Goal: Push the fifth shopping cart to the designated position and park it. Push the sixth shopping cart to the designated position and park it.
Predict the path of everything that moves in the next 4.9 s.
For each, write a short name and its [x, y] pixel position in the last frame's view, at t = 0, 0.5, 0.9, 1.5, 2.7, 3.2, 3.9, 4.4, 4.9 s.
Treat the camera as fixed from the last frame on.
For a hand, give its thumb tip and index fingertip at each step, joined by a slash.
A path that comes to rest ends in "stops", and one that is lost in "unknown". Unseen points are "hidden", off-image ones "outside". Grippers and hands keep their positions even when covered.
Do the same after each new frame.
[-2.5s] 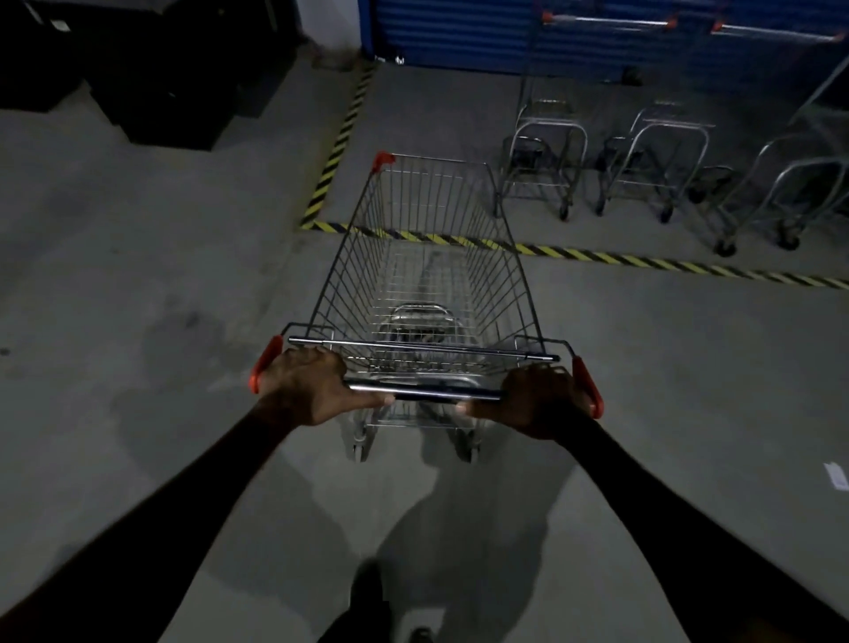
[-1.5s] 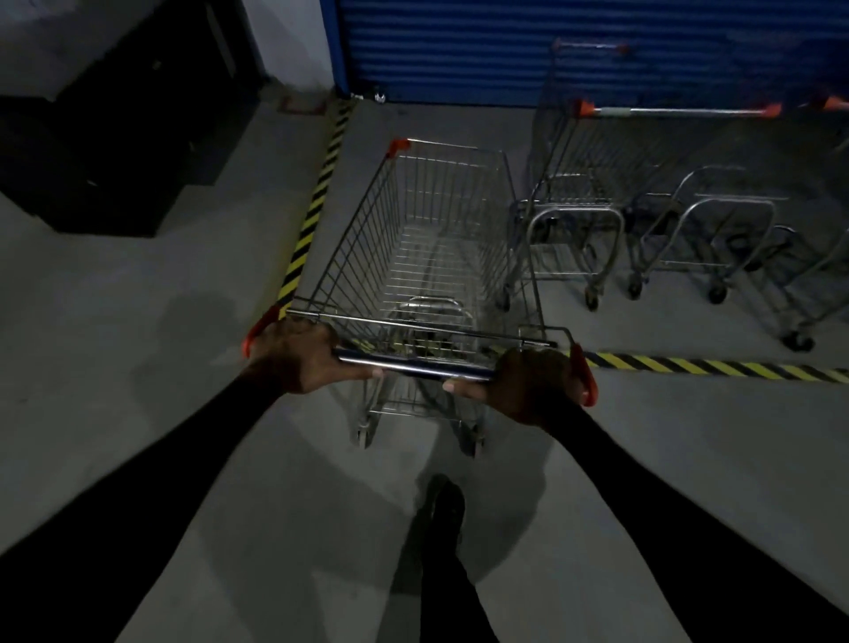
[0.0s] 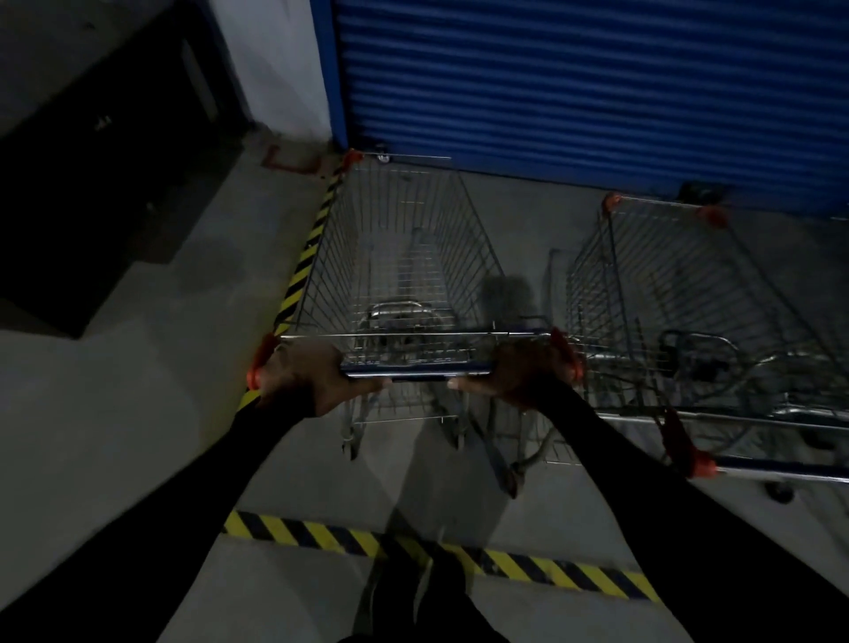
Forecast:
wire shopping cart with one red front corner: [405, 285] [423, 283] [402, 289] [396, 332] [396, 332] [396, 332] [399, 294] [402, 295] [327, 393]
left hand: [393, 378]/[336, 374] [391, 374]/[337, 372] [381, 398]/[372, 366] [384, 582]/[397, 532] outside outside [364, 391]/[358, 365] [360, 389]/[314, 392] [194, 529]/[177, 474]
right hand: [448, 376]/[493, 378] [454, 373]/[494, 379] [468, 383]/[486, 349] [451, 611]/[476, 570] outside outside [450, 378]/[475, 365] [444, 389]/[486, 385] [279, 570]/[371, 568]

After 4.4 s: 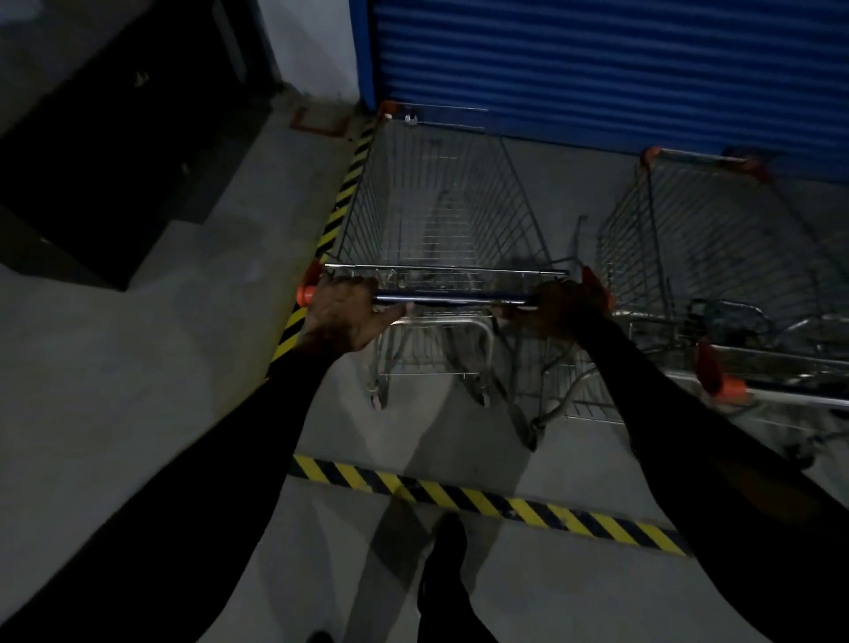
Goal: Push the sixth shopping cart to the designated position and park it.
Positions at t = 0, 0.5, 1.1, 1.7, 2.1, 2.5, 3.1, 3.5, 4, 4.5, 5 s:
wire shopping cart with one red front corner: [444, 232] [386, 308] [286, 467] outside outside [230, 491] [275, 323] [284, 297] [288, 277] [286, 282] [364, 313]
left hand: [410, 308]/[367, 312] [272, 412]/[248, 375] outside outside outside outside [85, 485]/[53, 459] [108, 436]/[79, 418] [118, 406]/[83, 390] [80, 417]/[105, 370] [203, 602]/[243, 536]
right hand: [491, 306]/[525, 314] [345, 448]/[420, 462] outside outside outside outside [152, 509]/[268, 503] [179, 454]/[285, 455] [184, 421]/[280, 431] [224, 439]/[288, 405] [313, 618]/[355, 581]

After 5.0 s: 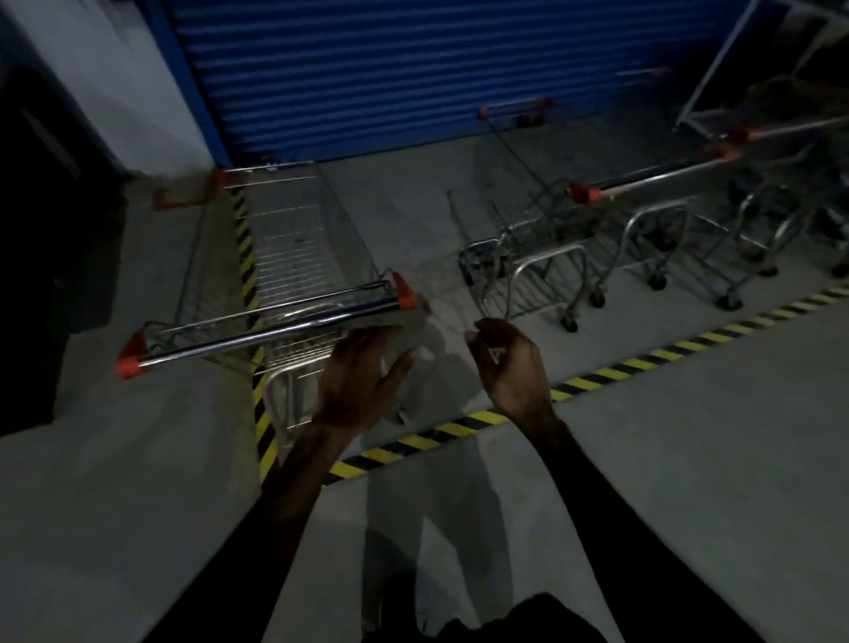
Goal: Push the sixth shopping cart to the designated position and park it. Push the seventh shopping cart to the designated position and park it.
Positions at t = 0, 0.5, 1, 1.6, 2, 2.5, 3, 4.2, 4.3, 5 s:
wire shopping cart with two red front corners: [564, 199] [564, 199] [564, 199] [564, 199] [540, 184] [561, 214] [586, 266] [629, 445] [626, 435] [529, 288]
left hand: [411, 348]/[401, 335] [678, 288]/[653, 275] [722, 233]/[700, 225] [672, 176]/[650, 173] unknown
right hand: [469, 332]/[475, 322] [724, 279]/[718, 278] [764, 228]/[753, 227] [696, 171]/[695, 155] [687, 176]/[681, 185] [707, 220]/[721, 235] [767, 319]/[755, 323] outside outside [674, 359]/[687, 347]

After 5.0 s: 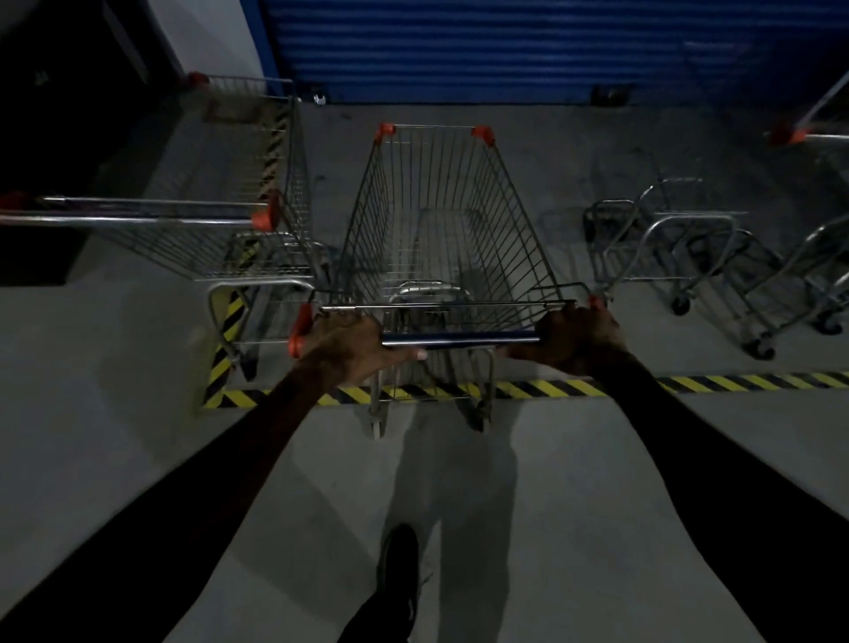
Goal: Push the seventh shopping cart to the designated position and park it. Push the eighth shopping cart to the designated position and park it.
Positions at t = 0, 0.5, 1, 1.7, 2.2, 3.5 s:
wire shopping cart with two red front corners: [438, 252] [426, 215] [415, 197] [416, 189] [416, 185] [392, 211]
left hand: [425, 352]/[365, 363] [417, 280]/[362, 294] [400, 233]/[359, 236] [392, 218]/[347, 228] [399, 210]/[369, 204] outside/[832, 314]
right hand: [502, 352]/[548, 349] [484, 276]/[522, 280] [453, 239]/[501, 254] [448, 224]/[486, 242] [458, 199]/[479, 215] outside

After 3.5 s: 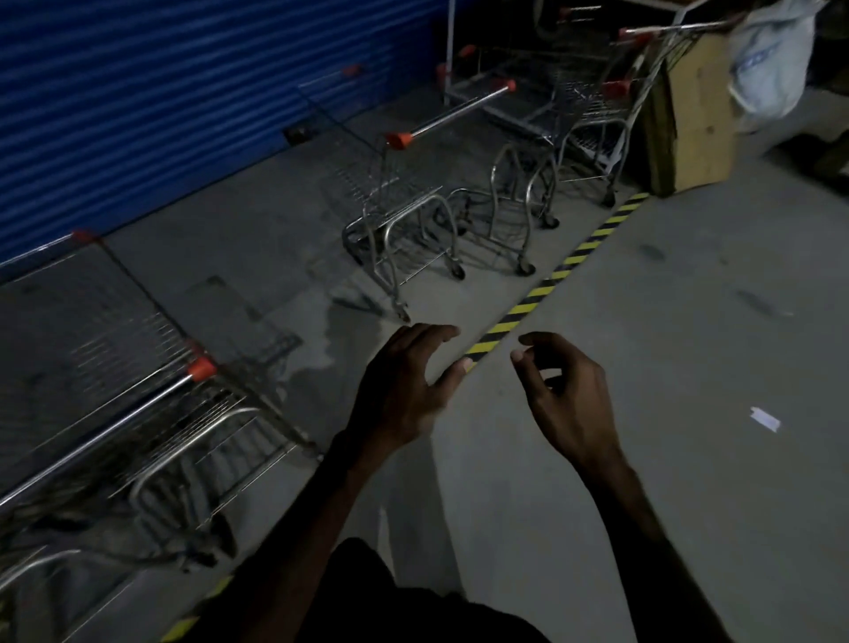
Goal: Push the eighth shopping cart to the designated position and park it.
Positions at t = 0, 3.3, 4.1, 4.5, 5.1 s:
wire shopping cart with one wide red bumper: [391, 172] [420, 209] [522, 354] [483, 344] [335, 258]
left hand: [462, 355]/[453, 334] [463, 240]/[427, 276] unknown
right hand: [521, 344]/[521, 341] [510, 221]/[534, 219] [723, 429]/[732, 398] [660, 422]/[671, 394] [432, 284]/[453, 274]

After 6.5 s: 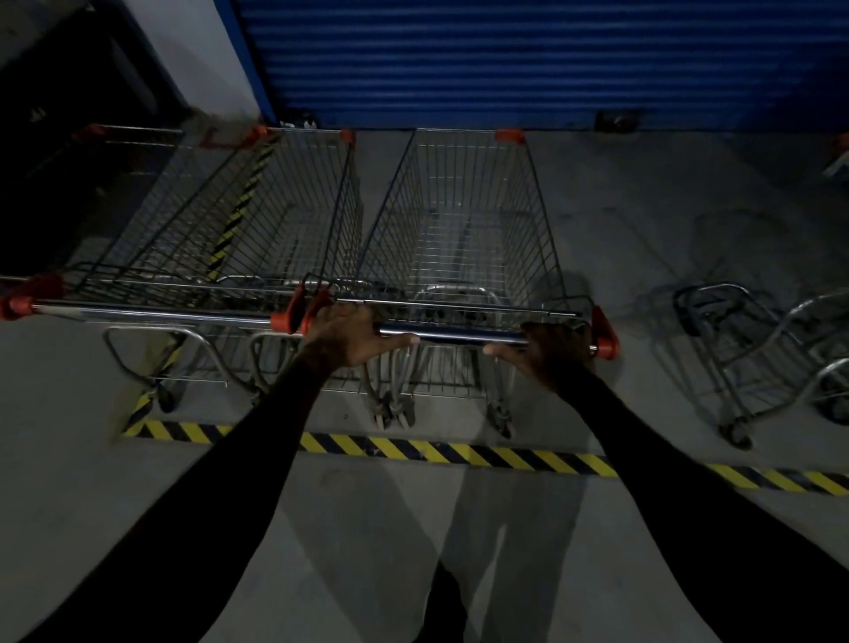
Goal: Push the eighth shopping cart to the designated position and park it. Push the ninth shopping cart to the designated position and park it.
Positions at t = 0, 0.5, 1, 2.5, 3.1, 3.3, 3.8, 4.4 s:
wire shopping cart with one wide red bumper: [460, 255] [462, 252] [461, 252] [496, 304] stops
wire shopping cart with white handle label: [789, 325] [789, 325] [789, 325] [789, 325] [789, 325] [789, 325] outside outside
left hand: [422, 337]/[391, 329] [424, 334]/[388, 324] [417, 337]/[386, 330] outside outside outside outside outside
right hand: [484, 347]/[524, 350] [512, 341]/[544, 343] [531, 339]/[551, 344] outside outside outside outside outside

